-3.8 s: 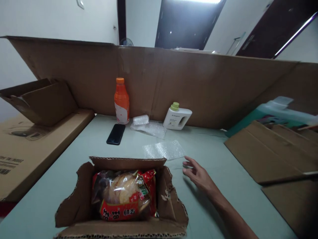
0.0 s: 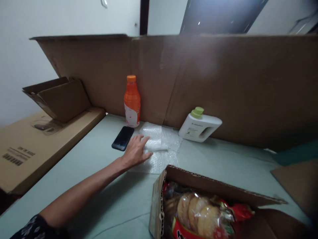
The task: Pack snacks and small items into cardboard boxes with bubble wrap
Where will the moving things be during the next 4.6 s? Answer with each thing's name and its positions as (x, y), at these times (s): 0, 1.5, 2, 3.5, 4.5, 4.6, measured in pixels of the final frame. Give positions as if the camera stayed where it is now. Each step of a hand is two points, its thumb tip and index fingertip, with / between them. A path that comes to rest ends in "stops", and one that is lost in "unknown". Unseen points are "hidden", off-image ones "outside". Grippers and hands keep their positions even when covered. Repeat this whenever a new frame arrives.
cardboard box with red rice cracker bag: hidden hidden (185, 175) (177, 152) (179, 160) (179, 160)
folded bubble wrap strip: (153, 143) (132, 179) (139, 166) outside outside (161, 231)
left hand: (150, 152)/(150, 139) (130, 193)/(132, 189) (142, 192)/(143, 181) unknown

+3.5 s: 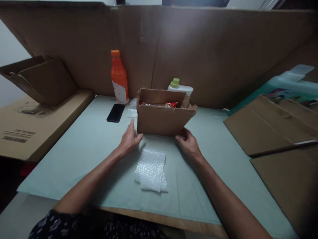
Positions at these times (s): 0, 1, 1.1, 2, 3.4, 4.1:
folded bubble wrap strip: (152, 170) (152, 169) (153, 165) (150, 185) (148, 175) (147, 177)
right hand: (176, 137)/(177, 129) (164, 188)/(158, 181) (158, 181)/(155, 172) (153, 212)/(152, 214) (157, 195)/(153, 185) (153, 194)/(148, 183)

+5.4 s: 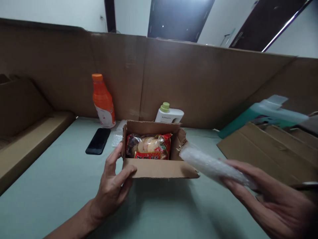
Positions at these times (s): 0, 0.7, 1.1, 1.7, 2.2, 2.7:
cardboard box with red rice cracker bag: (154, 151) (153, 147) (153, 148) (123, 170) (237, 169) (251, 163)
folded bubble wrap strip: (216, 169) (172, 153) (173, 150) (173, 150) hidden hidden
left hand: (127, 173)/(137, 171) (128, 172)/(130, 159) (132, 169)/(120, 148) (105, 211)/(99, 180) (217, 169)/(195, 144) (247, 194)/(226, 168)
right hand: (224, 179)/(218, 163) (169, 146)/(169, 141) (179, 170)/(179, 153) (161, 203)/(162, 178) (249, 211)/(260, 197) (241, 209)/(247, 192)

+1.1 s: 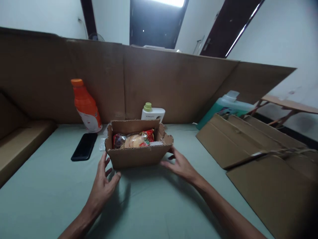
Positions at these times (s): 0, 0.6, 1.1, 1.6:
cardboard box with red rice cracker bag: (138, 145) (110, 168) (208, 153) (217, 146)
left hand: (119, 166)/(107, 148) (94, 208)/(86, 182) (192, 154)/(175, 137) (215, 171)/(201, 154)
right hand: (162, 160)/(162, 146) (147, 191)/(147, 170) (217, 184)/(224, 172) (213, 184)/(217, 170)

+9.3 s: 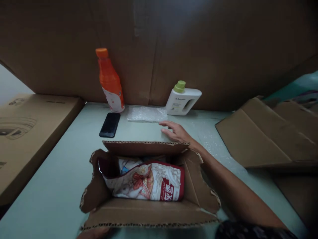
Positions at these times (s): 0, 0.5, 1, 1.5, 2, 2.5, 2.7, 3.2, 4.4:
cardboard box with white and red snack bag: hidden (149, 142) (156, 129) stops
long bubble wrap strip: (216, 145) (216, 145) (229, 164) (231, 176) (214, 165) outside outside outside (153, 207)
right hand: (163, 133)/(158, 129) (194, 151)/(175, 148) (230, 190)/(225, 181) (178, 146)/(177, 134) (236, 210)/(221, 195) outside (175, 219)/(168, 198) outside outside/(163, 234)

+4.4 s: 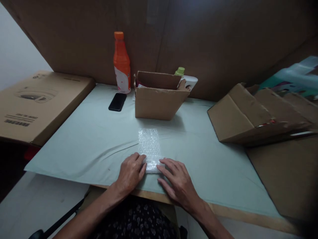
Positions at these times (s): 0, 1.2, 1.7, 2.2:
cardboard box with white and red snack bag: (159, 96) (159, 96) (162, 97) (157, 131)
long bubble wrap strip: (150, 151) (151, 170) (169, 160) (223, 125)
left hand: (144, 163)/(147, 158) (149, 171)/(145, 155) (148, 96)/(152, 90) (133, 140)/(143, 140)
right hand: (162, 173)/(156, 166) (158, 175)/(156, 158) (174, 162)/(170, 159) (217, 128)/(214, 118)

